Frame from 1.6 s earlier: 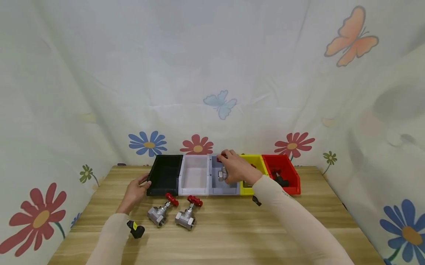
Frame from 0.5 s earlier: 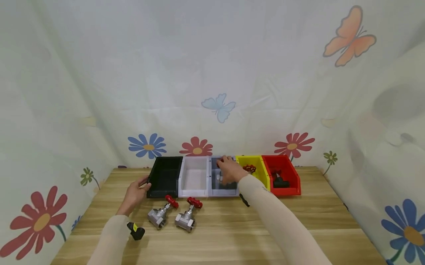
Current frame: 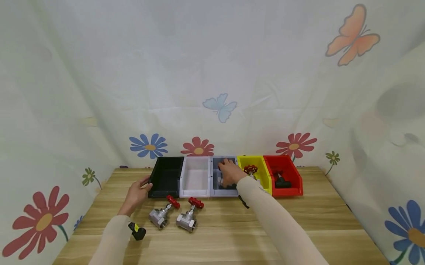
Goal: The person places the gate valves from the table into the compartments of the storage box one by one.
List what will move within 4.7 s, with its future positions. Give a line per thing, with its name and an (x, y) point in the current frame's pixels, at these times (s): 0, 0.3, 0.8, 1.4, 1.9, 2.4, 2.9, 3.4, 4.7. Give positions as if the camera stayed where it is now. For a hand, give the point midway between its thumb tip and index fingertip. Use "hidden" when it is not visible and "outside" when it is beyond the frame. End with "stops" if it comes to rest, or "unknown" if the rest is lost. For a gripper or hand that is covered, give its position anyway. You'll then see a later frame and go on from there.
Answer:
right hand: (216, 175) (215, 175) (216, 175) (214, 170) (215, 168) (227, 165) (240, 163) (258, 160) (289, 166)

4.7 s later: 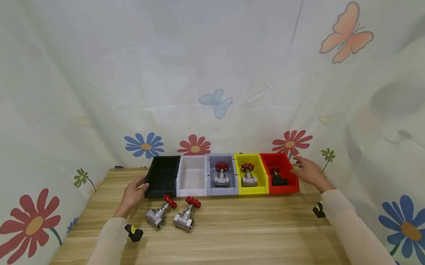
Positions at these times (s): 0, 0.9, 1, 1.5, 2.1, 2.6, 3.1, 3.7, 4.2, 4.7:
left hand: (145, 178) (146, 178) (146, 178) (145, 177) (143, 177) (153, 176) (169, 186) (180, 199) (185, 208) (188, 213)

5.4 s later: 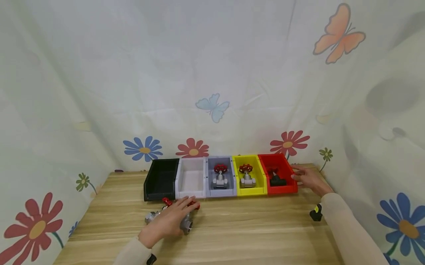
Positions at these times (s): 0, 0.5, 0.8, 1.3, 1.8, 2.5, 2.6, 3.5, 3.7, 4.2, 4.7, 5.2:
silver gate valve with red handwheel: (187, 219) (187, 219) (187, 219) (188, 219) (187, 220) (188, 219) (188, 219) (188, 212) (187, 208) (187, 199) (189, 188) (191, 182)
left hand: (189, 216) (188, 216) (188, 215) (188, 215) (188, 215) (188, 214) (189, 214) (189, 210) (189, 206) (188, 197) (189, 186) (190, 179)

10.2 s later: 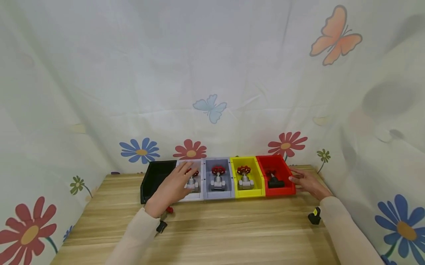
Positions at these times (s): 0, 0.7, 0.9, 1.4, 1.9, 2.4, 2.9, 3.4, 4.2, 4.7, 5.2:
silver gate valve with red handwheel: (165, 214) (165, 214) (165, 214) (165, 214) (165, 214) (165, 214) (165, 214) (161, 218) (158, 224) (154, 218) (153, 205)
left hand: (191, 179) (179, 197) (175, 201) (166, 214) (161, 219) (160, 217) (160, 218) (161, 219) (159, 220) (157, 213) (153, 198)

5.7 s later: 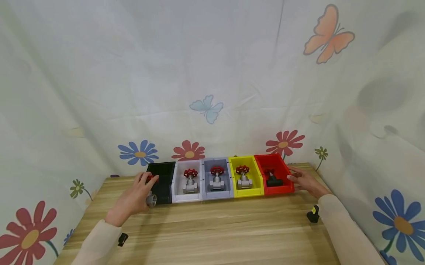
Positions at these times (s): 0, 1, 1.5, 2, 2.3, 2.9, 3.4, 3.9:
silver gate valve with red handwheel: (150, 196) (157, 187) (159, 186) stops
left hand: (152, 191) (157, 180) (159, 180) (160, 179) (161, 179) stops

